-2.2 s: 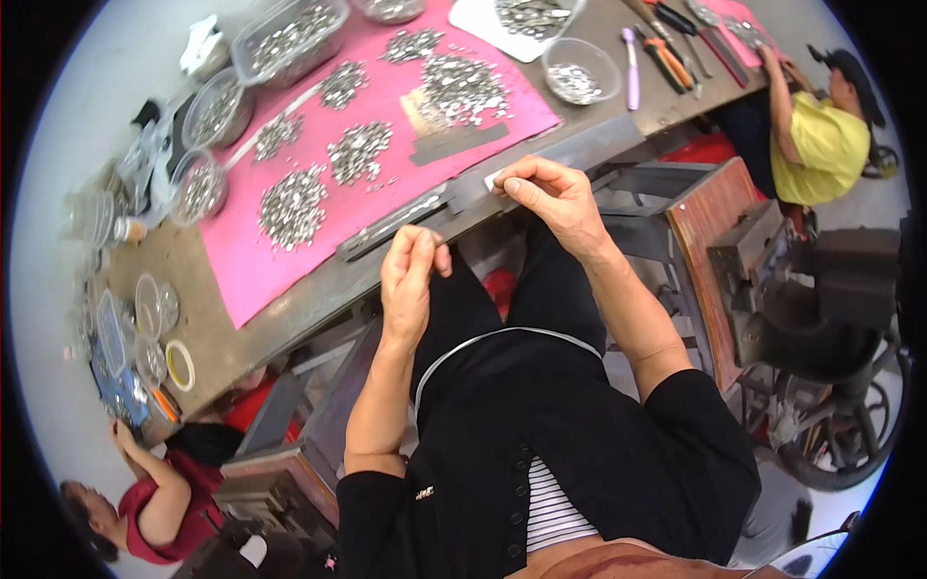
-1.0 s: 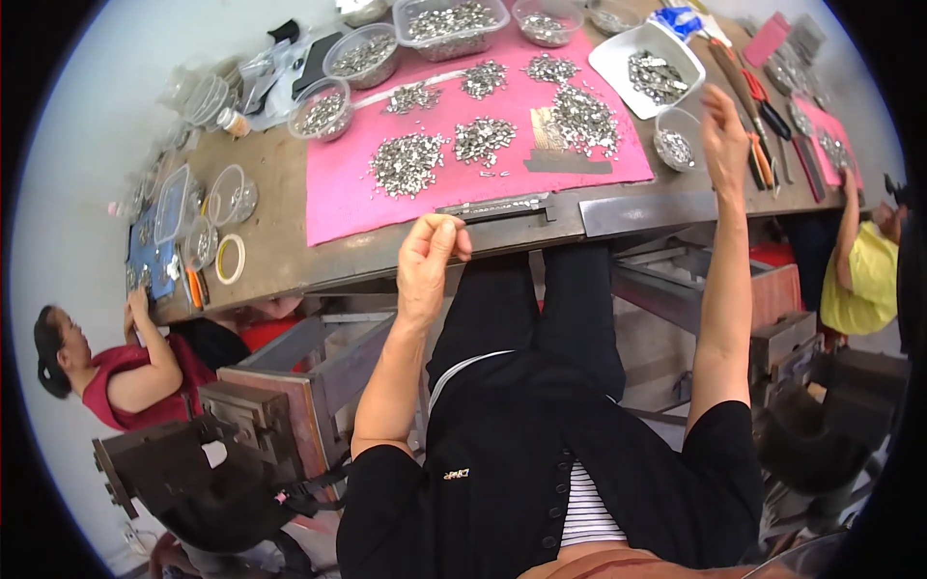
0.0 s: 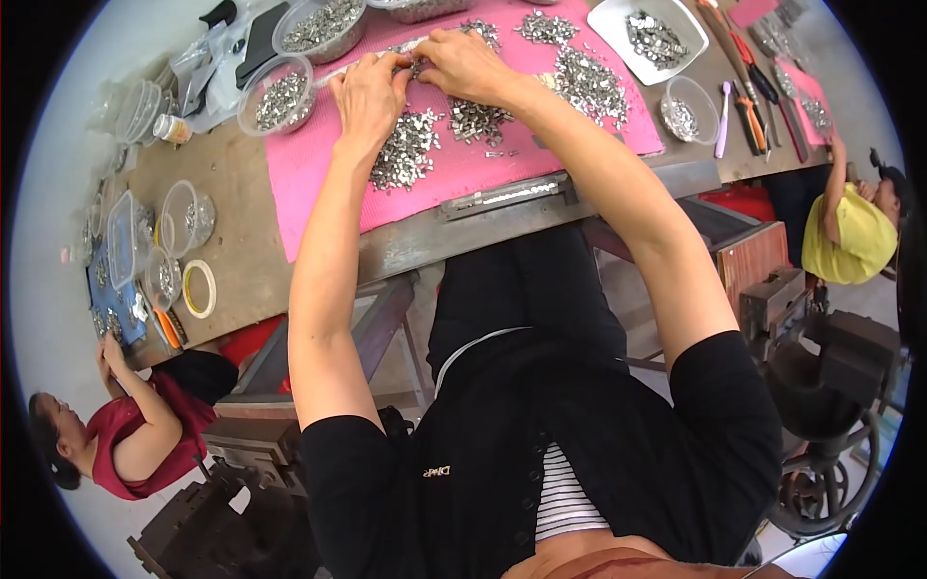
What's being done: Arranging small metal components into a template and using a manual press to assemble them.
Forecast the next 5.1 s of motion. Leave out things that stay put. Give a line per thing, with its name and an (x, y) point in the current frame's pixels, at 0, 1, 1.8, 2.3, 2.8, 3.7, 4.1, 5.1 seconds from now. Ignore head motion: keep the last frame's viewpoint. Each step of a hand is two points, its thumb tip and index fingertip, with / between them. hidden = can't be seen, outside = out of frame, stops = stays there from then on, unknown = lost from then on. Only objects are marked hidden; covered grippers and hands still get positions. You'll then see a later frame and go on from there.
left hand: (407, 70)/(404, 59) (456, 147)/(459, 139) (464, 176)/(460, 171) (480, 191)/(476, 185) (478, 203)/(477, 195) (530, 147)/(539, 130) (538, 127)/(536, 117) (516, 179)/(513, 172)
right hand: (423, 65)/(419, 59) (528, 149)/(527, 141) (518, 168)/(517, 163) (501, 189)/(500, 184) (570, 127)/(560, 111) (591, 143)/(582, 125) (585, 134)/(579, 127) (570, 133)/(574, 129)

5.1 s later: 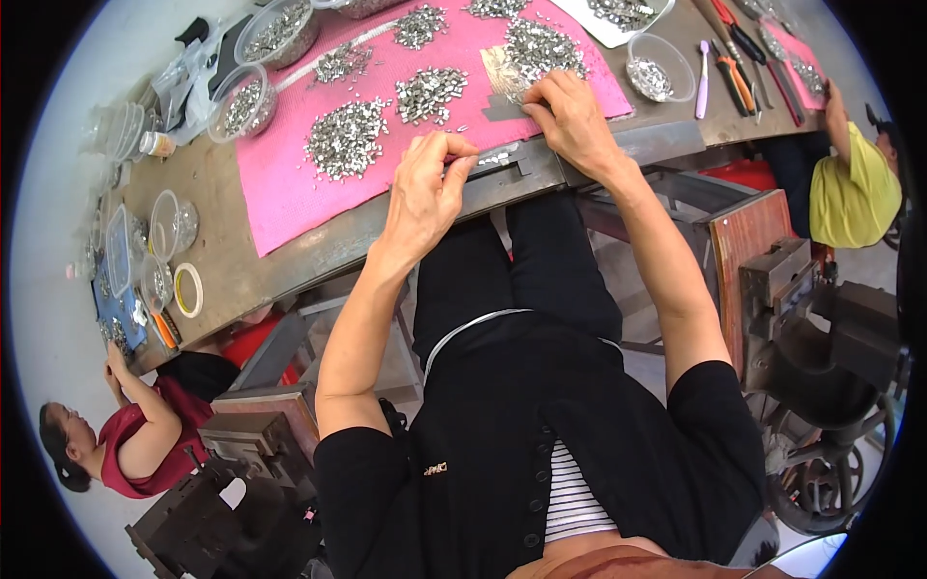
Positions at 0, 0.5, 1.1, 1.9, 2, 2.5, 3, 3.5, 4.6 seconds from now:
perforated steel template: (471, 164) (479, 163) (471, 165) (469, 168) (470, 168) (465, 168) (460, 169) (435, 179) (435, 179)
left hand: (468, 156)/(465, 150) (475, 160)/(474, 151) (478, 170)/(474, 147) (475, 173)/(474, 152) (475, 173)/(474, 151) (476, 173)/(474, 149) (478, 174)/(472, 141) (436, 146)/(430, 145) (415, 133)/(415, 128)
right hand: (528, 106)/(532, 101) (517, 134)/(520, 131) (499, 154)/(502, 147) (512, 151)/(505, 138) (532, 110)/(520, 102) (527, 106)/(526, 101) (503, 155)/(504, 148) (498, 163)/(497, 155) (460, 165)/(461, 158)

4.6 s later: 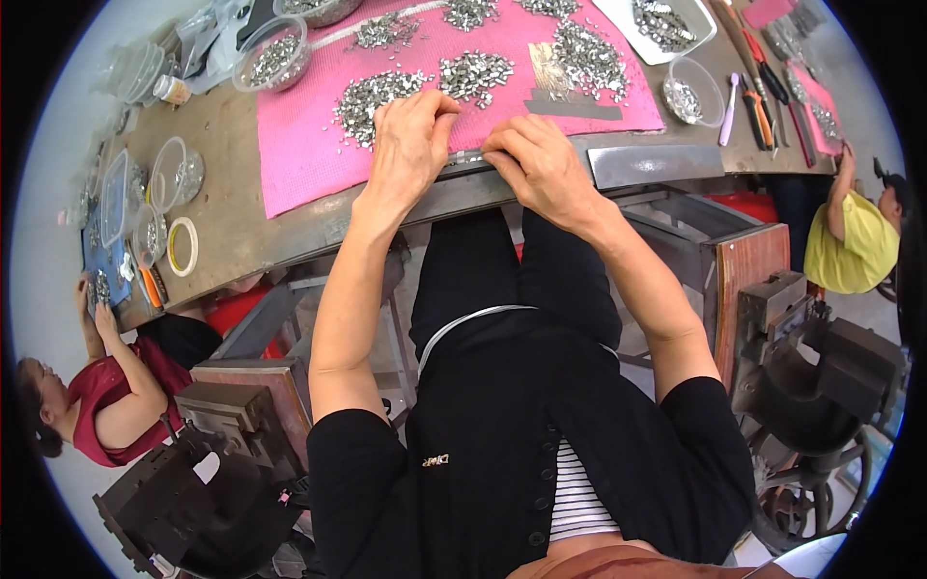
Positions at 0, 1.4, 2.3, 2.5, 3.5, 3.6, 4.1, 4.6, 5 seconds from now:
perforated steel template: (471, 161) (471, 161) (471, 161) (497, 156) (478, 162) (481, 163) (489, 159) stops
left hand: (452, 114)/(452, 108) (458, 121)/(461, 115) (476, 150)/(472, 141) (482, 153)/(479, 143) (440, 117)/(442, 97) (401, 78)/(404, 59) (387, 45)/(383, 37) (395, 46)/(396, 38) (453, 117)/(461, 100)
right hand: (494, 152)/(497, 145) (513, 113)/(512, 107) (510, 124)/(515, 115) (511, 144)/(513, 135) (510, 165)/(514, 157) (510, 160)/(510, 153) (458, 47)/(455, 48) (438, 45)/(446, 42) (501, 124)/(501, 115)

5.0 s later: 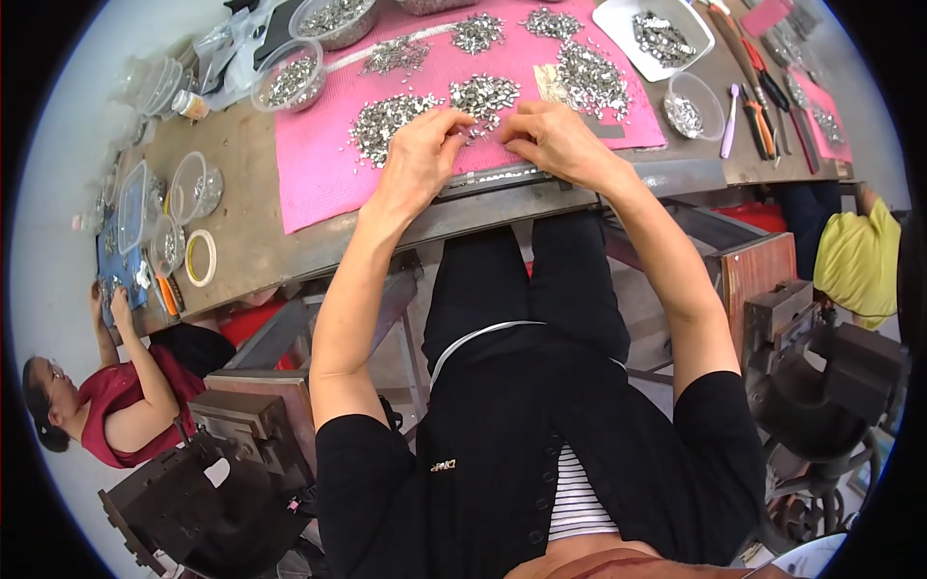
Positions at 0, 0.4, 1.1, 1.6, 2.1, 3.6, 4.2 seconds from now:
perforated steel template: (500, 179) (500, 179) (500, 179) (500, 179) (500, 179) (727, 245) (785, 324)
left hand: (463, 137)/(470, 120) (445, 142)/(460, 131) (442, 152)/(444, 142) (441, 156)/(440, 147) (479, 164)/(475, 158) (677, 201)/(686, 184) (794, 299)/(801, 303)
right hand: (509, 144)/(509, 135) (508, 141)/(510, 134) (521, 170)/(523, 164) (522, 173)/(523, 167) (489, 126)/(487, 119) (725, 294)/(749, 272) (755, 325)/(769, 350)

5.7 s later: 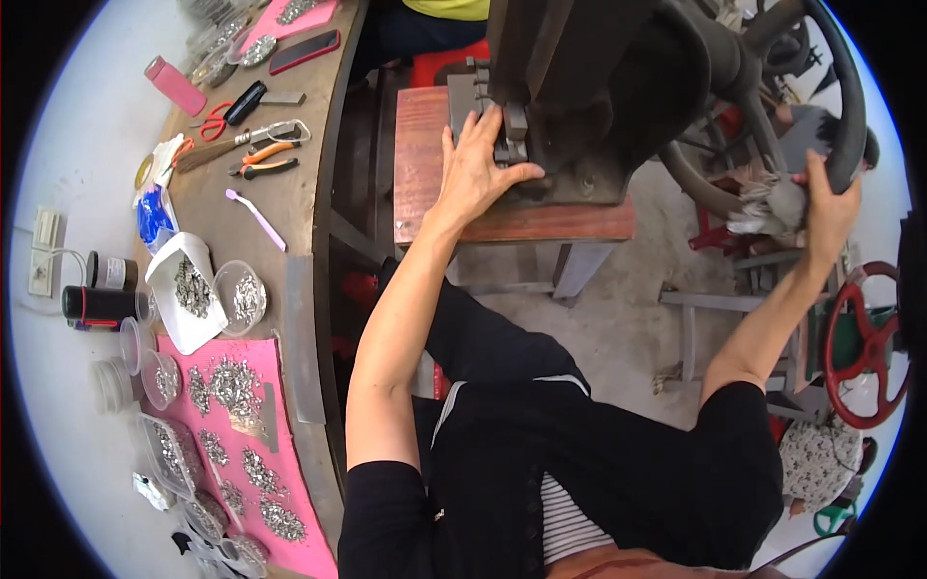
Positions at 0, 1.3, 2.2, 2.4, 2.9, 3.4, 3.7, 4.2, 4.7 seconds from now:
perforated steel template: (504, 135) (477, 178) (312, 438) (313, 438) (312, 443) (309, 443) stops
flat steel cover bar: hidden hidden (276, 509) (278, 513) (320, 547) (304, 567) stops
left hand: (535, 175)/(492, 107) (470, 196)/(454, 179) (322, 456)/(302, 455) (320, 462)/(300, 465) (335, 528)/(342, 515) (324, 470)/(302, 476) (317, 471)/(297, 474) (270, 413)/(263, 409) (274, 422)/(269, 419)
right hand: (812, 140)/(817, 141) (585, 135)/(577, 96) (321, 422)/(280, 420) (322, 422)/(280, 417) (316, 426)/(285, 419) (299, 423)/(290, 425) (284, 416)/(273, 424) (269, 380)/(265, 378) (270, 383)/(267, 380)

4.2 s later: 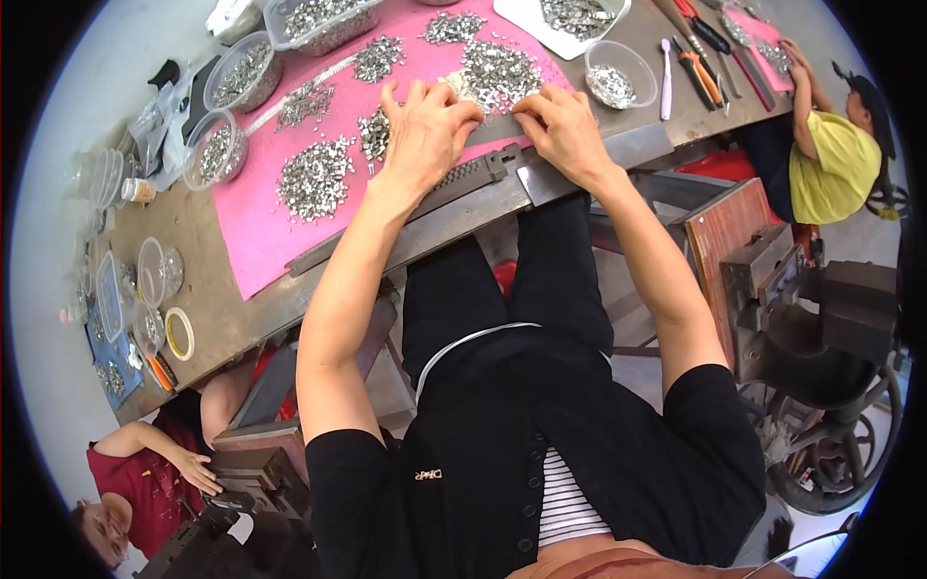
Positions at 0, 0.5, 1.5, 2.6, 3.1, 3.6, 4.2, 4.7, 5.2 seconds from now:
perforated steel template: (461, 177) (461, 177) (461, 177) (464, 180) (463, 174) (442, 189) stops
left hand: (473, 123)/(477, 114) (460, 130)/(460, 123) (445, 138)/(443, 134) (452, 181)/(451, 172) (471, 169)/(457, 153) (333, 197)/(328, 194) (360, 193)/(355, 188) (370, 190)/(367, 185) (368, 193)/(361, 187)
right hand: (518, 116)/(519, 110) (516, 117)/(517, 113) (483, 165)/(483, 156) (480, 170)/(479, 162) (559, 97)/(555, 86) (609, 77)/(608, 73) (535, 113)/(530, 107) (534, 116)/(531, 111) (610, 60)/(606, 51)

